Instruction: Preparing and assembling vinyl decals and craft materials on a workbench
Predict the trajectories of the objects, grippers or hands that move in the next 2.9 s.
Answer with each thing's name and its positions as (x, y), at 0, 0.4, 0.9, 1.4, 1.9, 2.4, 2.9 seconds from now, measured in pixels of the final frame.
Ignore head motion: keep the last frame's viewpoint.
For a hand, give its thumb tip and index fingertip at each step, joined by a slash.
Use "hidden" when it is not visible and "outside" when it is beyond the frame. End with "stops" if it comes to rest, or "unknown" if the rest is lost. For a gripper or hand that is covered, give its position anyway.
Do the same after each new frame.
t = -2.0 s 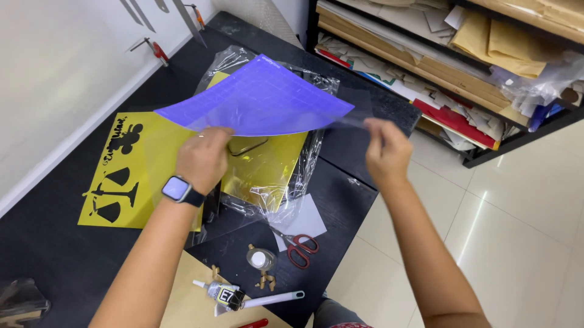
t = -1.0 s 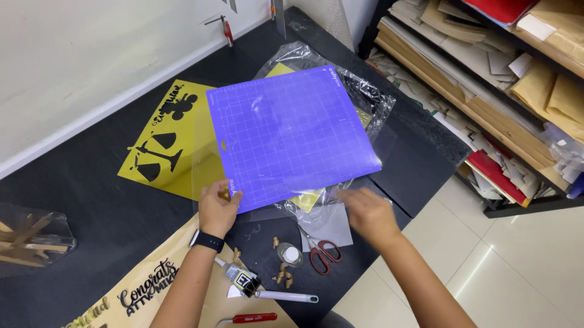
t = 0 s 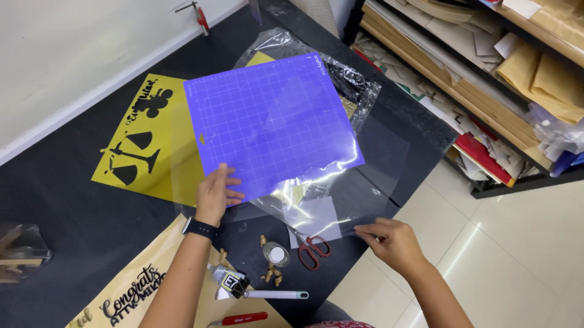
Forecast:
purple cutting mat: (270, 128) (271, 128) (271, 128) (270, 128) (273, 130) (290, 127) (466, 223)
clear mat cover film: (324, 159) (309, 141) (273, 127) (271, 128) (273, 130) (289, 127) (445, 216)
left hand: (226, 169)/(237, 171) (234, 172)/(236, 168) (215, 197)/(202, 187) (217, 194)/(206, 182) (219, 197)/(202, 183) (220, 179)/(204, 159) outside/(494, 315)
right hand: (359, 234)/(355, 228) (379, 224)/(376, 219) (354, 160)/(355, 149) (354, 152)/(356, 142) (353, 150)/(359, 138) (372, 150)/(366, 139) (517, 318)/(507, 302)

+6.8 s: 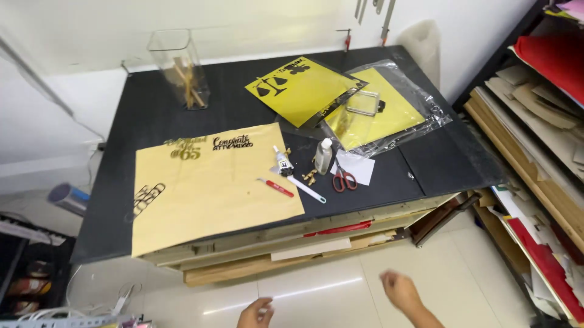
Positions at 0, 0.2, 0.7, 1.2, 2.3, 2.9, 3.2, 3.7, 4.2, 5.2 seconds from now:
red-handled scissors: (341, 176) (341, 176) (341, 176) (341, 176) (347, 114) (360, 115) (376, 106) (382, 90) (378, 90) (375, 84)
clear acetate sheet: hidden hidden (307, 90) (313, 99) (310, 98) (314, 79) (315, 83) (317, 82) (315, 86) (312, 102)
left hand: (276, 294)/(278, 287) (280, 263)/(284, 261) (268, 122)/(267, 118) (294, 108)/(276, 102) (294, 108)/(290, 114) (287, 90)/(291, 80) (284, 98)/(286, 87) (284, 101)/(286, 90) (283, 105)/(285, 94) (315, 112)/(317, 111)
right hand: (384, 276)/(381, 279) (376, 210)/(379, 219) (355, 126)/(357, 122) (345, 113)/(359, 100) (361, 176)/(365, 169) (361, 174)/(359, 168) (369, 160)/(362, 164) (373, 145)/(366, 152) (366, 143)/(364, 153) (358, 140)/(358, 145)

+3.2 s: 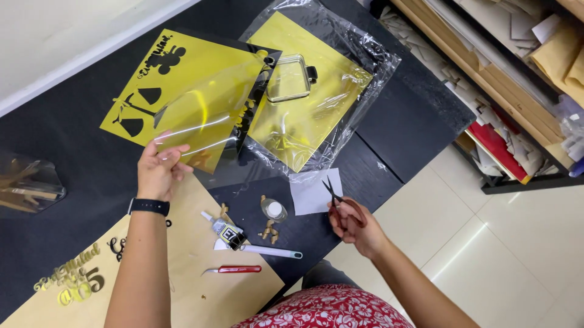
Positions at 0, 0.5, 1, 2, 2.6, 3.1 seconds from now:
red-handled scissors: (339, 202) (337, 190) (330, 189) (322, 191) (345, 200) (368, 166)
clear acetate sheet: (212, 118) (213, 112) (214, 116) (222, 140) stops
left hand: (177, 152)/(170, 132) (181, 154)/(172, 134) (181, 157)/(174, 139) (240, 204)/(242, 204) (325, 173)/(332, 175) (333, 170)/(330, 169)
right hand: (337, 204)/(329, 205) (335, 184)/(327, 189) (324, 182)/(326, 192) (314, 188)/(315, 190) (337, 198)/(337, 197) (370, 176)/(365, 167)

